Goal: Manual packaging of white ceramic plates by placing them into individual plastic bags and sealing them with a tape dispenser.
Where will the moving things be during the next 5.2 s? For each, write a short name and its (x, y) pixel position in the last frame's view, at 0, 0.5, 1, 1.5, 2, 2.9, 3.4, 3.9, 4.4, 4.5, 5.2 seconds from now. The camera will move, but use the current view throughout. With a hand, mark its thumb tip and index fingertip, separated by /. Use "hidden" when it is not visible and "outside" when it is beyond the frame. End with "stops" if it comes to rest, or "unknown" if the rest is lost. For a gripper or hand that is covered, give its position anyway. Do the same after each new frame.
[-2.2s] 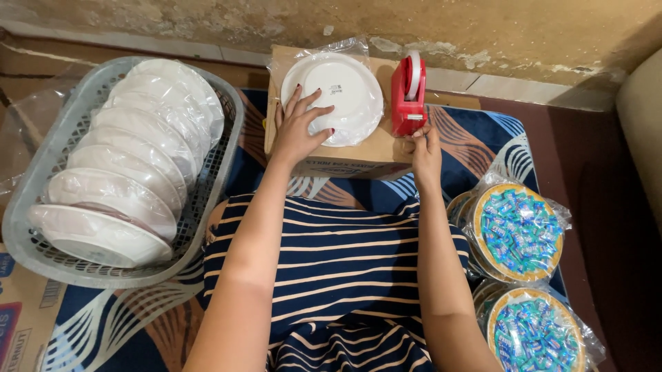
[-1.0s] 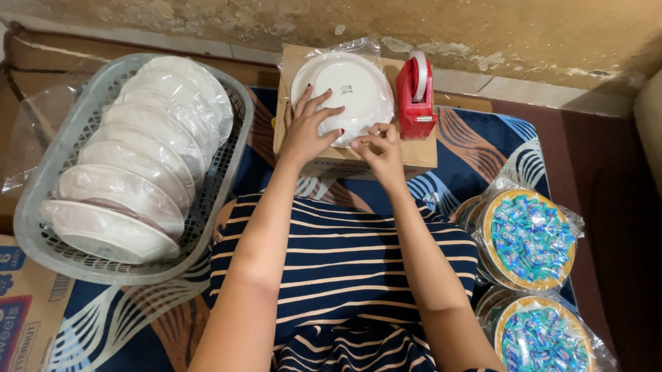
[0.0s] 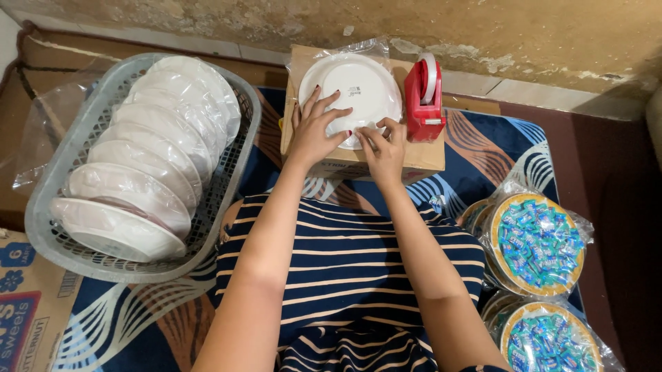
right hand: (357, 132)/(360, 129) (357, 135)/(360, 123) (358, 144)/(361, 142) (353, 140)/(361, 131) (350, 146)/(362, 128) (354, 128)/(364, 105) (356, 115)/(365, 102) (430, 122)/(460, 117) (409, 134)/(444, 113) (409, 136)/(440, 118) (428, 139)/(455, 139)

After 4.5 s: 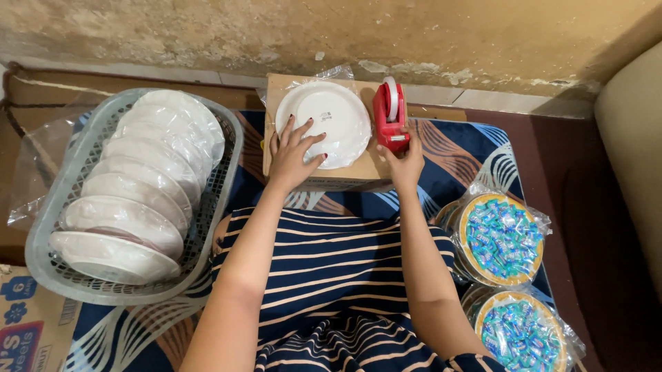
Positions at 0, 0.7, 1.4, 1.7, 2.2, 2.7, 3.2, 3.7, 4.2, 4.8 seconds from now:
left hand: (324, 157)/(324, 139) (327, 154)/(321, 136) (254, 122)/(256, 113) (264, 144)/(265, 131) (287, 169)/(294, 157) (299, 164)/(302, 166) (314, 156)/(309, 158) (307, 160)/(304, 163) (309, 156)/(302, 163) (306, 156)/(308, 164)
right hand: (377, 146)/(403, 128) (394, 148)/(417, 146) (300, 176)/(294, 158) (327, 168)/(323, 159) (329, 176)/(325, 157) (316, 180)/(314, 161) (319, 174)/(320, 162) (327, 163)/(327, 162) (327, 161)/(334, 152) (323, 167)/(324, 159)

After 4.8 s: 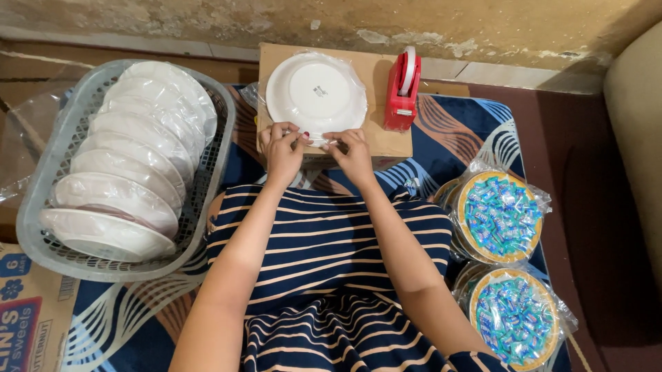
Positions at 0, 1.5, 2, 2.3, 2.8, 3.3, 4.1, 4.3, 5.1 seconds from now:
left hand: (306, 135)/(308, 144) (316, 129)/(311, 111) (317, 131)/(313, 112) (317, 131)/(312, 113) (317, 130)/(312, 111) (317, 130)/(312, 111) (317, 131)/(312, 114) (317, 131)/(313, 114) (325, 138)/(314, 113)
right hand: (324, 148)/(325, 139) (341, 133)/(347, 133) (419, 98)/(417, 107) (413, 98)/(410, 99) (423, 115)/(414, 118) (408, 126)/(404, 125) (330, 145)/(331, 140) (325, 141)/(325, 135) (337, 141)/(329, 134)

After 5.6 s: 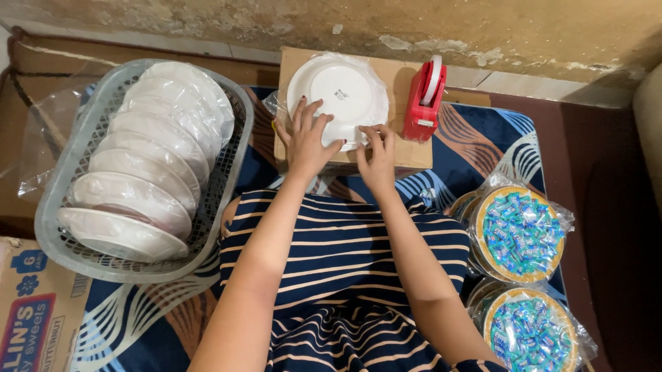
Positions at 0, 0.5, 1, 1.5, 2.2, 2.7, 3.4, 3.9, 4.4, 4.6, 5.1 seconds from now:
left hand: (341, 141)/(332, 122) (345, 134)/(334, 125) (305, 120)/(320, 109) (340, 139)/(333, 124) (322, 146)/(339, 131) (313, 159)/(317, 152) (334, 142)/(333, 146) (334, 143)/(332, 139) (337, 148)/(334, 143) (333, 153)/(335, 152) (339, 157)/(338, 157)
right hand: (361, 145)/(359, 128) (358, 144)/(361, 134) (348, 138)/(362, 121) (349, 149)/(348, 141) (369, 152)/(364, 127) (334, 167)/(329, 148) (348, 148)/(353, 138) (353, 149)/(348, 143) (348, 149)/(348, 147) (347, 149)/(349, 147) (349, 148)/(354, 148)

